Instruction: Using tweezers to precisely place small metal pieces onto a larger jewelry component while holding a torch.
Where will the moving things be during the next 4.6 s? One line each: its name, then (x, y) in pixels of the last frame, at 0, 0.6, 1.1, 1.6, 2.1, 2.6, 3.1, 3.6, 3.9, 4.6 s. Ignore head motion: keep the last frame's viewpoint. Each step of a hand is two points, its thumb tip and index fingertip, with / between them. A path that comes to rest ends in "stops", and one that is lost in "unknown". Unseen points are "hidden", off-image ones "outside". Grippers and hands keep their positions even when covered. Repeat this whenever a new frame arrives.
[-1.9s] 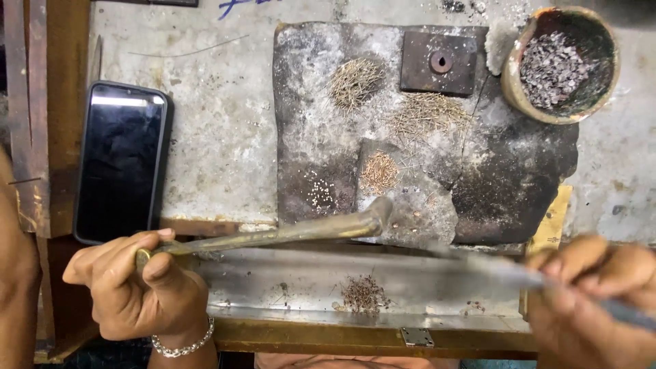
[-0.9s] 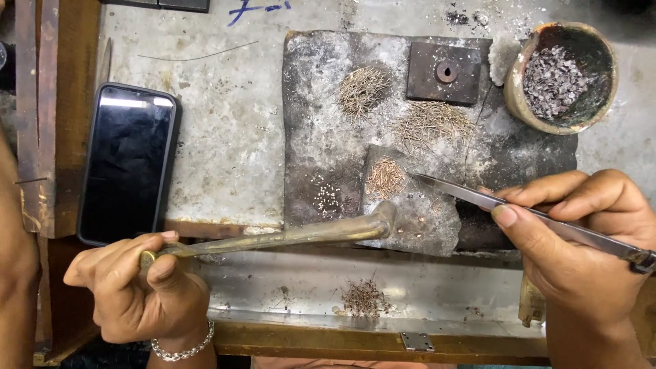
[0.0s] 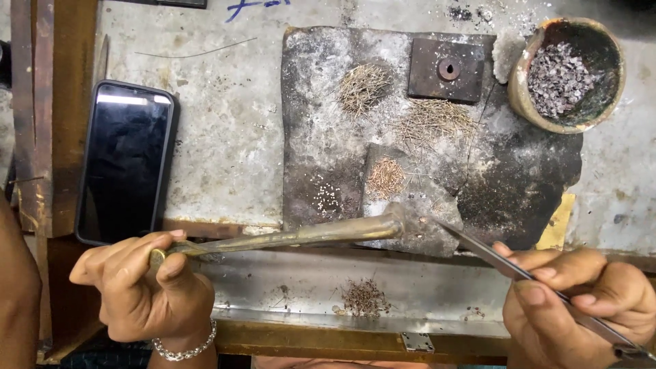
brass gas torch: (282, 239) (300, 247) (303, 249) (313, 250) (317, 252) (319, 250) (318, 249) (317, 247) (307, 248) (290, 243)
long steel tweezers: (535, 287) (523, 273) (516, 277) (515, 280) (512, 272) (514, 272) (513, 272) (512, 274) (511, 273) (524, 306)
left hand: (171, 257)/(166, 244) (196, 258)/(188, 243) (198, 255)/(190, 242) (211, 256)/(199, 240) (202, 247)/(201, 240) (214, 255)/(203, 239) (210, 253)/(201, 239) (211, 252)/(201, 237) (200, 252)/(192, 241) (184, 256)/(172, 244)
right hand: (530, 292)/(579, 309) (516, 278)/(556, 290) (509, 279)/(546, 289) (509, 286)/(547, 298) (506, 281)/(547, 289) (506, 279)/(548, 288) (506, 280)/(546, 288) (506, 282)/(546, 291) (506, 281)/(545, 290) (516, 318)/(555, 314)

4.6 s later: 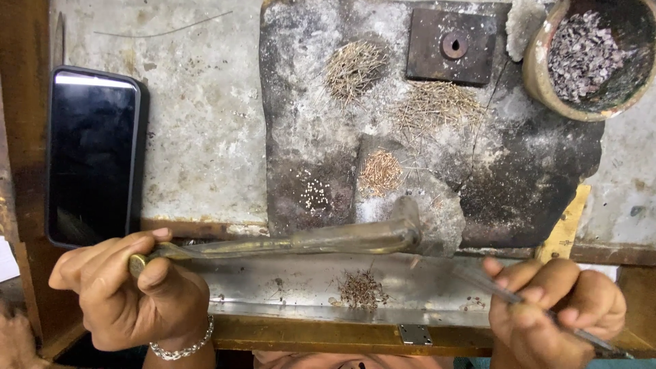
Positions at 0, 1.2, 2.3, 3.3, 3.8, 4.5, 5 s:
brass gas torch: (277, 246) (260, 242) (255, 242) (266, 242) (267, 250) (278, 258) (272, 266)
long steel tweezers: (531, 310) (557, 248) (556, 240) (531, 302) (508, 277) (500, 273) (498, 275)
tiny metal pin: hidden hidden hidden hidden (419, 208) (409, 215) (404, 222)
left hand: (153, 268)/(145, 250) (127, 269)/(129, 257) (125, 271)/(122, 255) (141, 267)/(136, 250) (140, 271)/(138, 253) (157, 272)/(150, 252) (139, 278)/(139, 253)
right hand: (522, 321)/(567, 321) (525, 239)/(590, 254) (540, 232)/(587, 249) (522, 313)/(566, 322) (497, 283)/(532, 295) stops

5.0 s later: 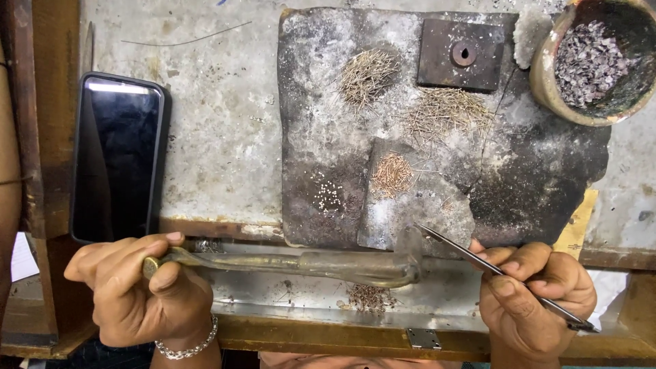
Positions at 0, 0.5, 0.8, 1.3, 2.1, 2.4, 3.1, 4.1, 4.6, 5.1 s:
brass gas torch: (285, 263) (290, 263) (289, 261) (289, 262) (274, 255) (263, 249) (262, 243) stops
long steel tweezers: (505, 277) (506, 276) (506, 277) (507, 277) (507, 277) (510, 278) (472, 345) (499, 271) (496, 281) (540, 273)
left hand: (161, 270)/(159, 249) (168, 270)/(165, 249) (169, 269)/(164, 250) (171, 265)/(167, 250) (152, 271)/(150, 251) (142, 268)/(140, 252) (140, 270)/(138, 256) (131, 268)/(131, 255) (133, 268)/(131, 258) (136, 267)/(136, 255)
right hand: (505, 287)/(536, 293) (507, 287)/(536, 294) (504, 286)/(537, 295) (504, 285)/(535, 294) (502, 285)/(537, 294) (506, 285)/(540, 294) (437, 334)/(463, 351) (520, 296)/(490, 256) (493, 312)/(494, 299) (518, 299)/(570, 304)

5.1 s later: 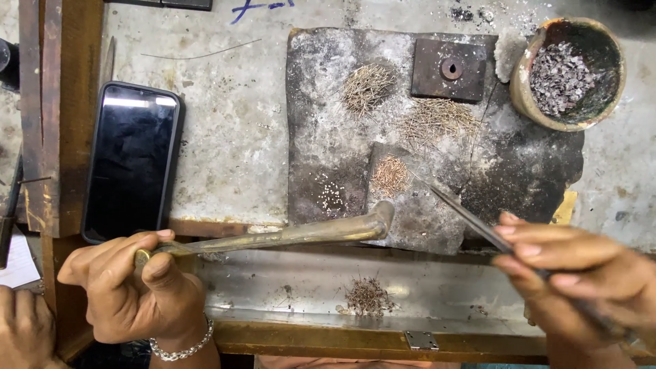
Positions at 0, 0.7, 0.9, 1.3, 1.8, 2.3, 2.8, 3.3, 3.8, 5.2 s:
brass gas torch: (269, 239) (292, 235) (292, 236) (309, 251) (314, 261) (312, 272) (311, 272) (313, 269) (314, 268) (282, 251)
long steel tweezers: (523, 261) (524, 283) (538, 285) (533, 280) (519, 277) (517, 279) (516, 279) (516, 278) (515, 278) (530, 321)
tiny metal pin: hidden hidden hidden (433, 222) (427, 224) (423, 232) (422, 233) (422, 233) (421, 233) hidden
left hand: (154, 256)/(150, 248) (186, 249)/(181, 237) (189, 249)/(178, 239) (213, 254)/(201, 240) (213, 257)/(203, 242) (203, 272)/(192, 251) (200, 274)/(191, 252) (208, 272)/(195, 249) (211, 270)/(199, 247) (183, 259)/(171, 241)
right hand: (505, 288)/(549, 286) (507, 288)/(558, 296) (528, 290)/(573, 300) (521, 285)/(558, 292) (515, 285)/(548, 290) (515, 287)/(547, 294) (516, 289)/(545, 293) (515, 287)/(546, 294) (517, 286)/(547, 293) (567, 318)/(540, 326)

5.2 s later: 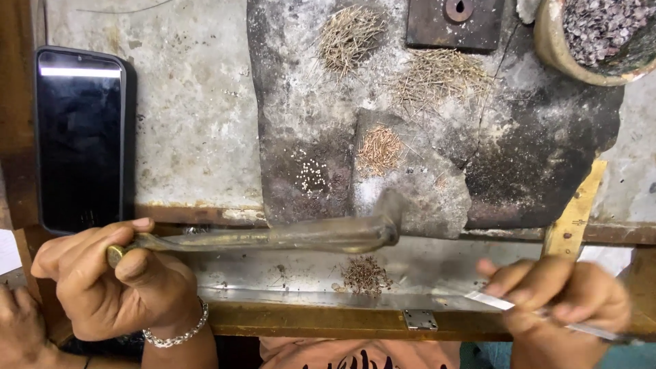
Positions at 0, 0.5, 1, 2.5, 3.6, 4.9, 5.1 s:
brass gas torch: (258, 240) (249, 225) (244, 234) (283, 235) (259, 232) (290, 241) (298, 242)
long steel tweezers: (543, 315) (488, 337) (545, 283) (495, 284) (506, 268) (501, 294) (511, 306)
left hand: (132, 259)/(127, 235) (122, 255)/(118, 241) (105, 264)/(108, 246) (152, 246)/(147, 230) (125, 251)/(124, 238) (164, 251)/(157, 235) (168, 254)/(160, 233)
right hand: (587, 312)/(555, 323) (464, 349)/(499, 341) (500, 275)/(560, 289) (478, 299)/(532, 306) (492, 283)/(544, 294) (487, 330)/(516, 328) (498, 318)/(561, 325)

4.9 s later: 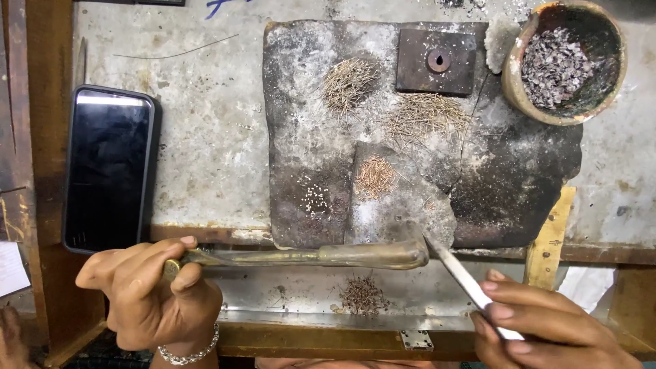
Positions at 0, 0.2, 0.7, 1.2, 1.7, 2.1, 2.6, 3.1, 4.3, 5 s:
brass gas torch: (297, 257) (305, 258) (301, 257) (290, 256) (280, 256) (271, 256) (266, 258) (268, 256) (288, 248) (274, 252)
long steel tweezers: (487, 305) (495, 316) (498, 304) (498, 303) (484, 304) (506, 298) (503, 301) (498, 304) (484, 308) (499, 284)
left hand: (189, 264)/(180, 251) (193, 267)/(183, 249) (193, 265)/(181, 250) (176, 268)/(168, 254) (166, 269)/(160, 253) (158, 272)/(152, 257) (153, 275)/(148, 257) (154, 272)/(150, 256) (178, 264)/(169, 255) (161, 264)/(159, 251)
right hand: (476, 340)/(499, 336) (485, 328)/(537, 331) (483, 315)/(535, 324) (484, 316)/(537, 325) (481, 321)/(520, 327) (500, 302)/(548, 333) (507, 304)/(540, 368) (500, 317)/(530, 341) (512, 365)/(515, 344) (494, 289)/(522, 298)

